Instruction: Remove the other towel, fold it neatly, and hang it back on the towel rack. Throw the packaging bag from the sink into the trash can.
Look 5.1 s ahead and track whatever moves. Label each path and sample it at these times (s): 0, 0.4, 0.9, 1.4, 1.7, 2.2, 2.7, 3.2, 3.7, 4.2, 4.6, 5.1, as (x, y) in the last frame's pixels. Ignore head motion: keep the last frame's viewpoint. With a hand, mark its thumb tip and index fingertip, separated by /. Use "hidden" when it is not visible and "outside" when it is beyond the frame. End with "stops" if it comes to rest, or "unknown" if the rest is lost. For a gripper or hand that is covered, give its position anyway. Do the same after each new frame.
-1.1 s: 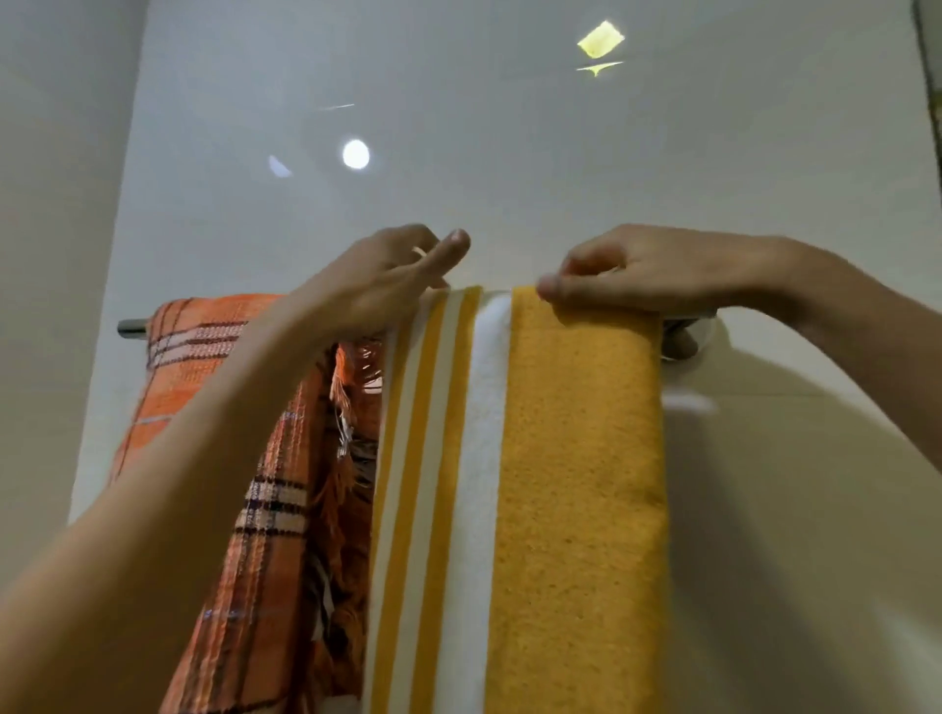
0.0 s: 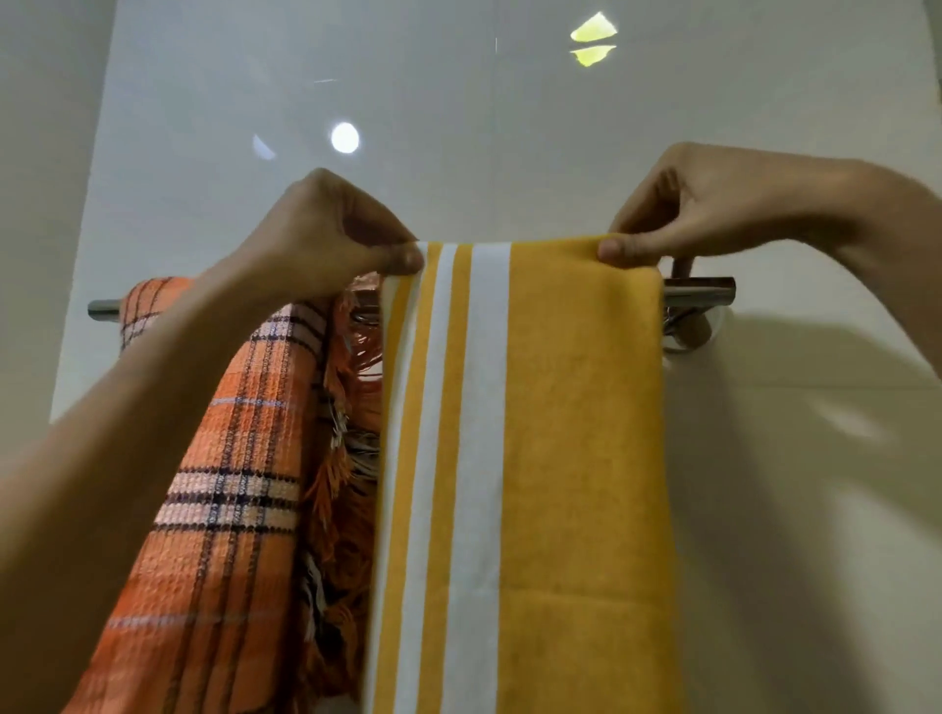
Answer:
yellow and white striped towel: (527, 478) (519, 503) (514, 511) (495, 540) (506, 535) (515, 473) (515, 473) hidden hidden hidden hidden hidden
left hand: (423, 256)/(427, 240) (421, 295)/(431, 286) (440, 248)/(427, 269) (402, 268)/(406, 260) (421, 293)/(412, 258) outside/(468, 627) outside unknown
right hand: (596, 255)/(591, 273) (627, 262)/(598, 280) (599, 267)/(593, 295) (596, 285)/(594, 279) (576, 229)/(578, 214) (473, 692)/(475, 578) outside unknown

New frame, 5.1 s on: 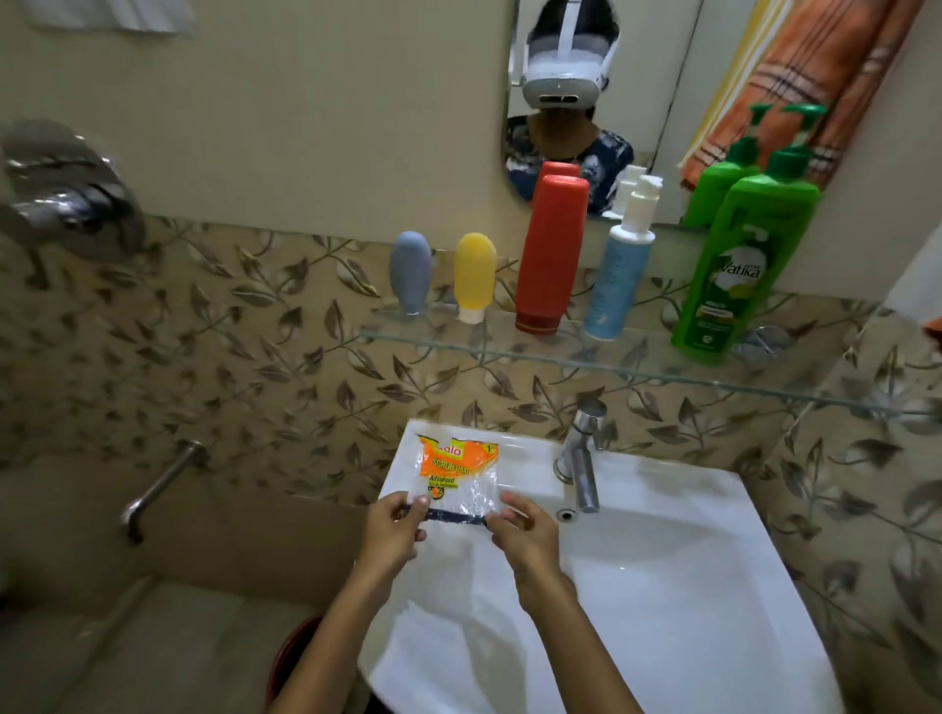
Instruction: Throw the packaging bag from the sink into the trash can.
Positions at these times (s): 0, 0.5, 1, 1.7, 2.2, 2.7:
orange and clear packaging bag: (458, 478) (340, 552) (220, 553) (262, 580) (307, 668) (332, 688)
left hand: (426, 495)/(428, 512) (308, 583)/(314, 596) (187, 595)/(182, 610) (213, 618)/(213, 617) (266, 701)/(267, 696) (298, 713)/(303, 705)
right hand: (486, 518)/(495, 498) (386, 577)/(397, 548) (267, 578)/(285, 549) (289, 612)/(305, 601) (325, 706)/(335, 700) outside/(352, 713)

